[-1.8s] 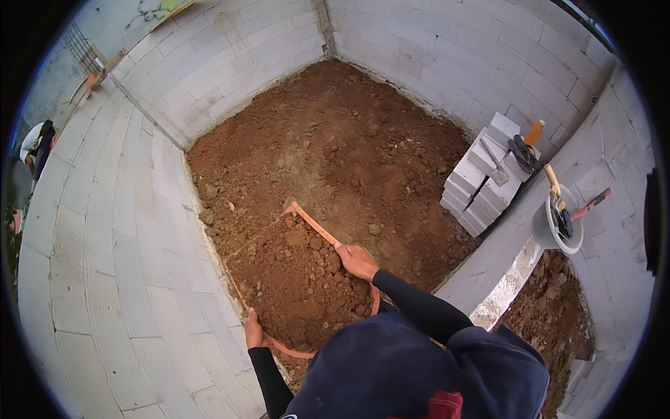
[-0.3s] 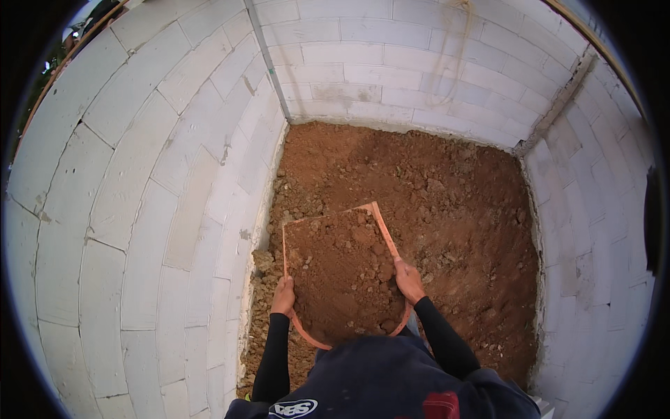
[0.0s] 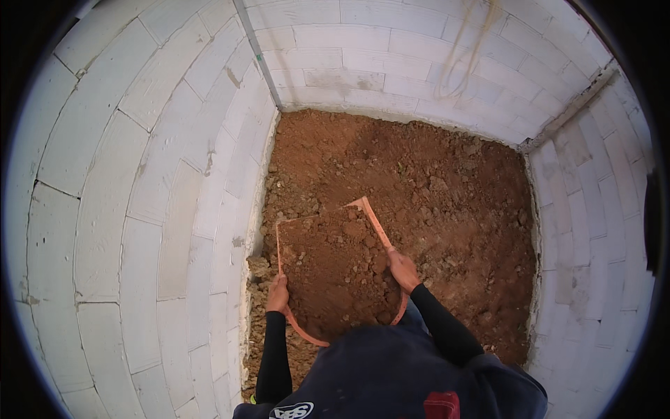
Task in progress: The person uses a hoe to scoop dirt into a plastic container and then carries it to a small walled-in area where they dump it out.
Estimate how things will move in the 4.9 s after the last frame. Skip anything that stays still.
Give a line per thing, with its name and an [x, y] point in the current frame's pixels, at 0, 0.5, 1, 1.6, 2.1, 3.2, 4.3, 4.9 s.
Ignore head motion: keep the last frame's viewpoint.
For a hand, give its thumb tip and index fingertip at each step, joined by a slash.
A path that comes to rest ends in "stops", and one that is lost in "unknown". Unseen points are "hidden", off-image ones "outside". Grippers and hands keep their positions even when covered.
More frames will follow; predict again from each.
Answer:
orange plastic scoop container: [337, 272] [342, 213] [393, 163] [344, 180] hidden [300, 346] [313, 405] outside
left hand: [286, 277]/[287, 275] [295, 202]/[293, 210] [340, 155]/[345, 159] [286, 218]/[290, 223] [387, 344]/[395, 340] [450, 365]/[450, 364] outside outside
right hand: [395, 249]/[396, 268] [382, 188]/[383, 196] [431, 149]/[431, 153] [359, 176]/[367, 173] [366, 178]/[372, 172] [291, 344]/[289, 337] [310, 404]/[310, 394] outside

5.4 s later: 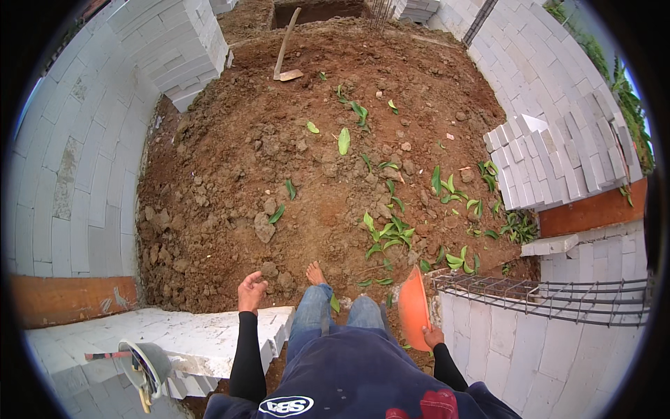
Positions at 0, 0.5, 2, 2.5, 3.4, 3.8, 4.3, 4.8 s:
orange plastic scoop container: [415, 309] [396, 295] hidden [402, 17] outside [298, 17] [284, 47] [284, 47]
left hand: [263, 283]/[258, 274] [284, 174]/[278, 174] [294, 30]/[294, 34] [315, 30]/[311, 37] [288, 28]/[297, 37] [294, 25]/[296, 26] [286, 25]/[288, 27] [293, 36]/[295, 38]
right hand: [422, 327]/[426, 327] [402, 291]/[407, 294] [414, 79]/[418, 84] [403, 12]/[404, 14] outside outside/[303, 0] [304, 19]/[300, 24] [299, 22]/[296, 31]

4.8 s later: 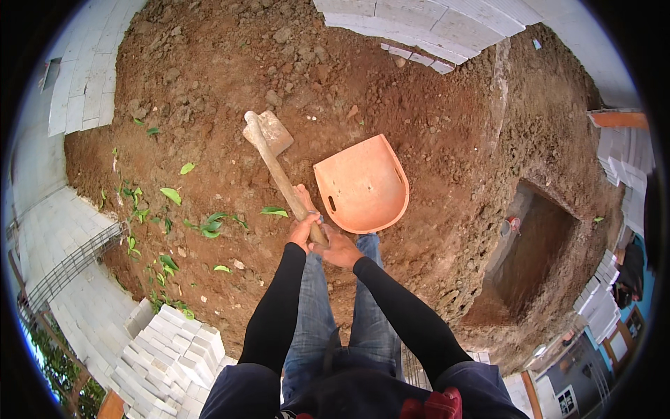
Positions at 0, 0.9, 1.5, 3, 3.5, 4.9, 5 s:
hoe with wooden handle: [277, 173] [188, 64] [329, 179] [157, 108] [292, 139] [292, 146] [300, 152]
left hand: [318, 211]/[316, 212] [197, 37]/[192, 44] [360, 211]/[356, 213] [205, 97]/[200, 106] [302, 149]/[298, 151] [305, 152]/[303, 152] [312, 156]/[311, 157]
right hand: [315, 246]/[328, 224] [274, 132]/[280, 116] [377, 304]/[387, 295] [293, 186]/[298, 170] [335, 228]/[345, 216] [330, 235]/[340, 224] [337, 237]/[347, 226]

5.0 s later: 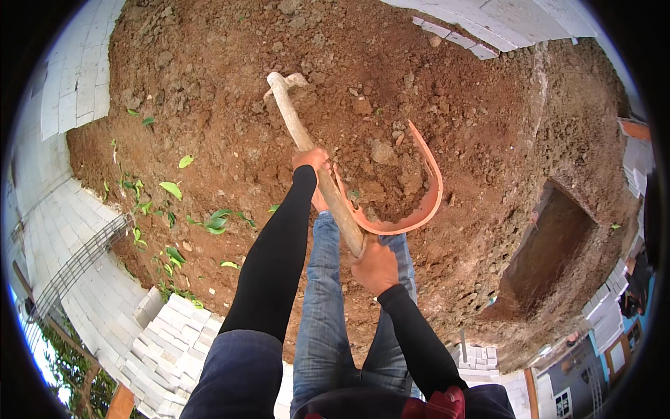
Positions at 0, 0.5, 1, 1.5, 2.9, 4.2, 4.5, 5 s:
hoe with wooden handle: [308, 150] [358, 248] hidden [250, 163] [272, 19] [317, 39] [379, 98] [382, 198]
left hand: [323, 152]/[322, 152] [398, 271]/[394, 275] [31, 201]/[38, 210] [266, 160]/[266, 163] [304, 20]/[294, 25] [347, 38]/[343, 42] [388, 94]/[387, 95] [408, 234]/[404, 238]
right hand: [355, 260]/[368, 247] [436, 348]/[443, 341] [160, 226]/[154, 209] [313, 242]/[323, 230] [390, 131]/[397, 116] [431, 136]/[435, 128] [412, 207]/[427, 200] [413, 337]/[425, 327]

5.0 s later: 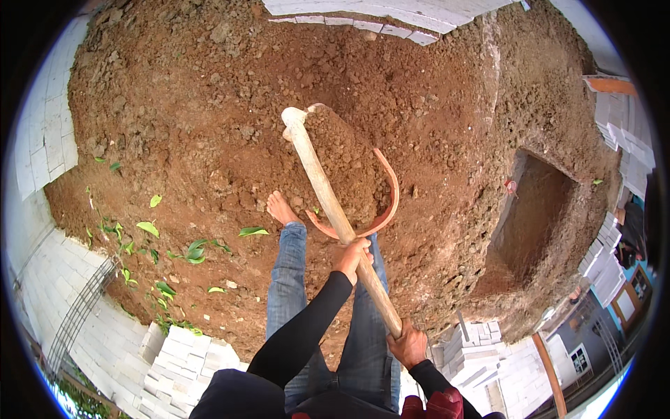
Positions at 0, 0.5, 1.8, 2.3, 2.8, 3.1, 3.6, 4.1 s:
hoe with wooden handle: [335, 212] [206, 193] [357, 244] [449, 155] [442, 142] [448, 133] stops
left hand: [368, 241]/[365, 245] [270, 210]/[264, 213] [396, 271]/[393, 273] [374, 261]/[371, 258] [288, 266]/[291, 265] [303, 240]/[311, 245] [298, 218]/[309, 225] [299, 211]/[303, 218]
right hand: [392, 336]/[402, 325] [348, 277]/[353, 265] [424, 337]/[432, 331] [489, 245]/[495, 243] [468, 219]/[489, 193] [401, 179]/[405, 175] [388, 152]/[396, 155] [396, 148]/[408, 151]

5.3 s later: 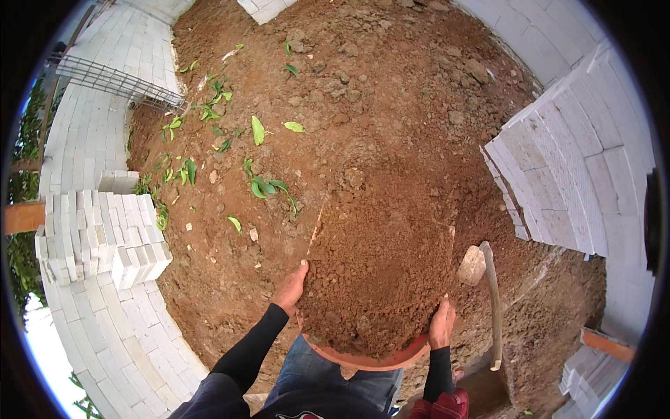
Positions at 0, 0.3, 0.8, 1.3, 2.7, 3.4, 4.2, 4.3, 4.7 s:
orange plastic scoop container: [375, 285] [344, 285] [243, 232] [190, 163] [165, 38] [175, 19] [182, 4] [187, 0] outside
left hand: [302, 263]/[309, 267] [258, 272]/[273, 274] [181, 255]/[200, 259] [150, 205]/[167, 203] [133, 57]/[144, 62] [149, 40]/[157, 43] [160, 17]/[165, 19] [165, 13]/[170, 15] [174, 2]/[177, 6]
right hand: [444, 297]/[443, 313] [423, 283]/[423, 306] [276, 178]/[301, 204] [205, 92]/[223, 106] [181, 3]/[188, 9] outside outside outside outside

